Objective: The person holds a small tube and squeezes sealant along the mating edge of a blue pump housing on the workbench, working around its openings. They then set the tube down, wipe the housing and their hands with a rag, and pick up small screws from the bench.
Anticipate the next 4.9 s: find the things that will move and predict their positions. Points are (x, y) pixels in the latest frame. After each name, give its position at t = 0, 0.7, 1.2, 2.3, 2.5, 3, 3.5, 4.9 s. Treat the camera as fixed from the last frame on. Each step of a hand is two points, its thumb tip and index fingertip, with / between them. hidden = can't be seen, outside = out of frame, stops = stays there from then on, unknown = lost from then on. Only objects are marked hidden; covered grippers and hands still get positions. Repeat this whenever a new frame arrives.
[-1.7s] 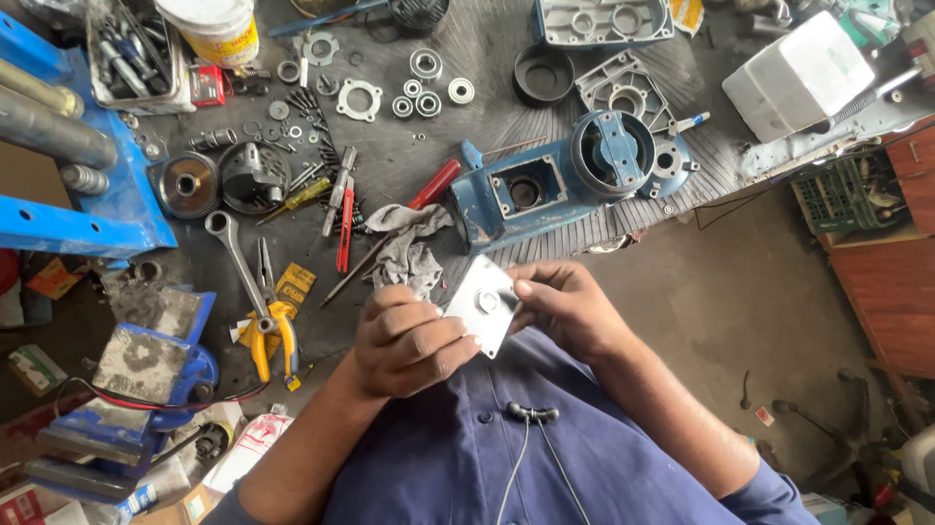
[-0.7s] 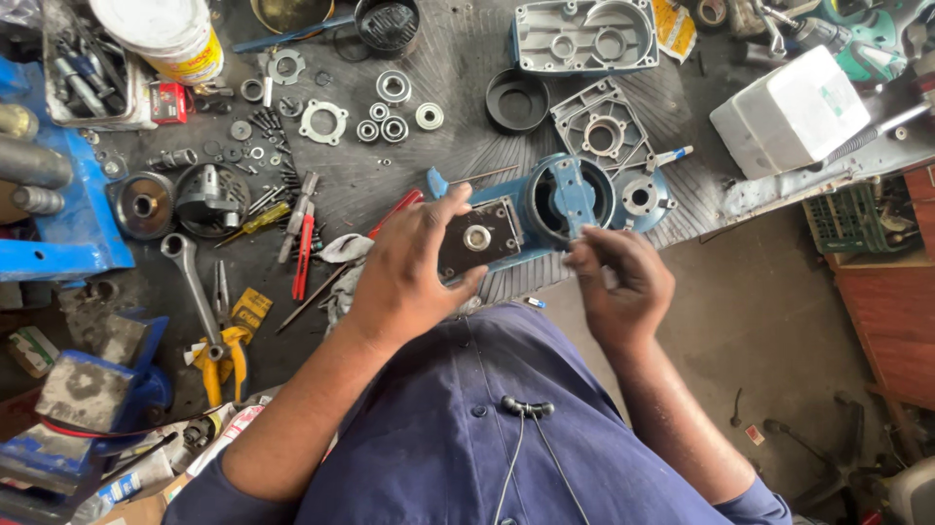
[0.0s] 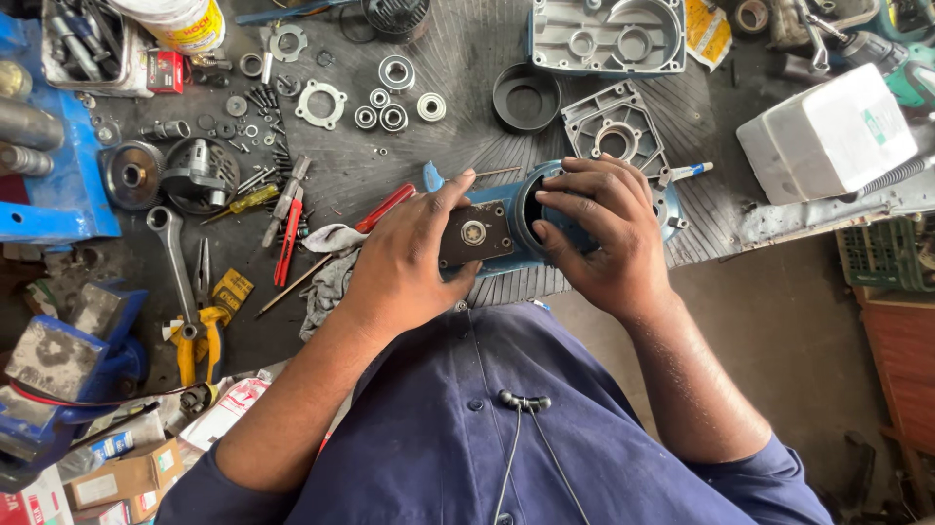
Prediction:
left hand: (477, 262)/(466, 171) (477, 265)/(459, 170) (439, 285)/(420, 202) (429, 276)/(425, 240) (431, 278)/(427, 239) (417, 258)/(426, 228) (394, 258)/(403, 219) (463, 248)/(430, 110)
right hand: (537, 228)/(541, 196) (512, 230)/(510, 202) (491, 247)/(484, 214) (476, 271)/(454, 202) (475, 268)/(453, 204) (479, 271)/(455, 204) (479, 258)/(465, 231) (494, 209)/(494, 173)

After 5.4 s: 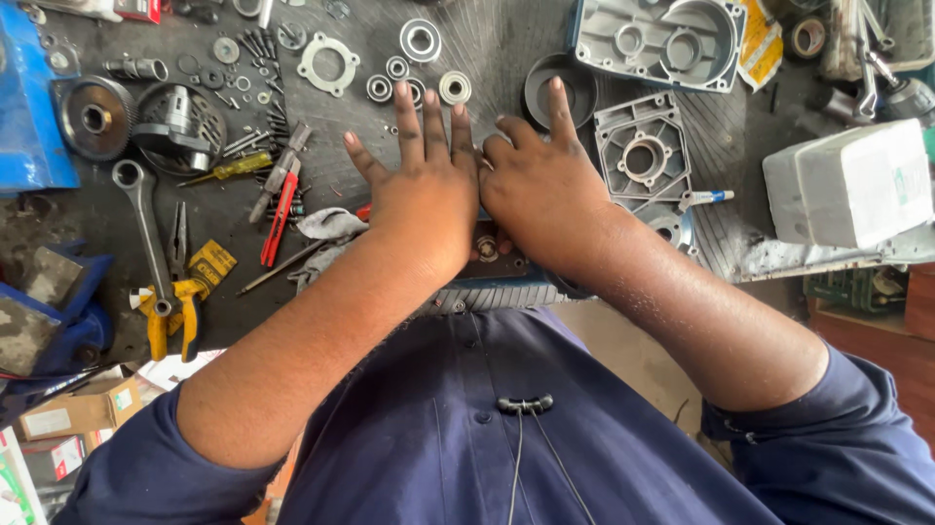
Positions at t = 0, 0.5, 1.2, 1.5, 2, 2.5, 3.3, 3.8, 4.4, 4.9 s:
grey cloth rag: (324, 241) (324, 241) (311, 316) (353, 326) (310, 330) (359, 299) (364, 278) stops
left hand: (461, 225)/(458, 97) (395, 255)/(370, 212) (354, 357)/(355, 320) (366, 378)/(340, 363) (294, 326)/(287, 305) (339, 279)/(322, 261) (223, 77)/(235, 86) (219, 76)/(233, 86) (229, 81)/(243, 83) (161, 85)/(156, 65)
right hand: (508, 212)/(496, 163) (515, 228)/(480, 134) (340, 324)/(340, 287) (417, 301)/(380, 278) (320, 469)/(310, 370) (317, 252)/(314, 214) (255, 102)/(245, 95) (245, 101)/(244, 90) (223, 98)/(204, 88) (232, 129)/(218, 104)

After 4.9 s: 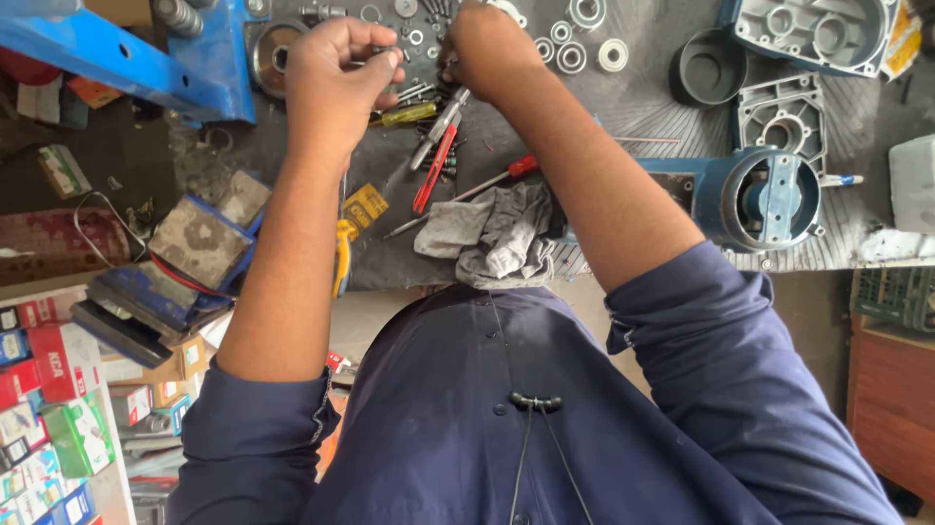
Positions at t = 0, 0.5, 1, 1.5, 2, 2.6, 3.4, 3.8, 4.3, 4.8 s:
small black screw: hidden hidden (707, 256) (683, 263) (692, 232) (688, 218) stops
small black screw: hidden hidden hidden hidden hidden hidden hidden hidden (741, 161) (695, 166)
small black screw: (389, 51) (428, 74) hidden hidden hidden (499, 79) (621, 169) (630, 178) (633, 180) (623, 179)
left hand: (416, 19)/(413, 1) (451, 46)/(454, 35) (464, 72)/(470, 66) (460, 81)/(454, 69) (445, 74)/(449, 73) (511, 58)/(501, 56) (606, 178)/(619, 161) (616, 184)/(621, 173) (628, 180)/(618, 165) (626, 185)/(608, 164)
right hand: (422, 77)/(414, 53) (465, 8)/(487, 4) (705, 271)/(718, 246) (686, 273)/(701, 253) (687, 240)/(701, 231) (685, 229)/(697, 220) (699, 228)/(700, 224) (796, 203)/(788, 177) (750, 172)/(757, 150) (713, 177)/(701, 163)

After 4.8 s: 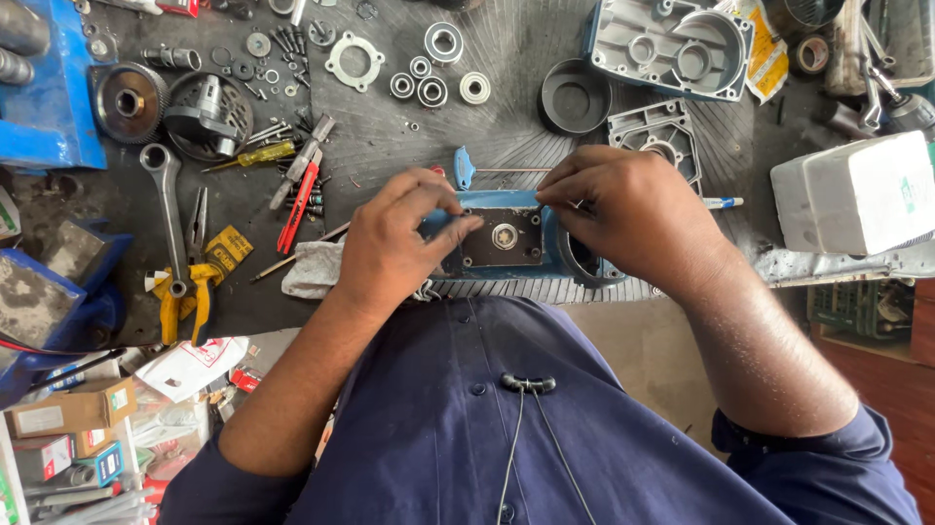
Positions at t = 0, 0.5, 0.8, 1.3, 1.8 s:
small black screw: hidden hidden hidden (392, 205) (467, 266)
left hand: (476, 222)/(454, 202) (476, 217)/(459, 205) (453, 220)/(450, 194) (387, 213)/(372, 194) (463, 279)/(456, 267)
right hand: (557, 212)/(545, 198) (544, 215)/(539, 205) (546, 212)/(537, 199) (549, 215)/(547, 218) (554, 216)/(560, 217)

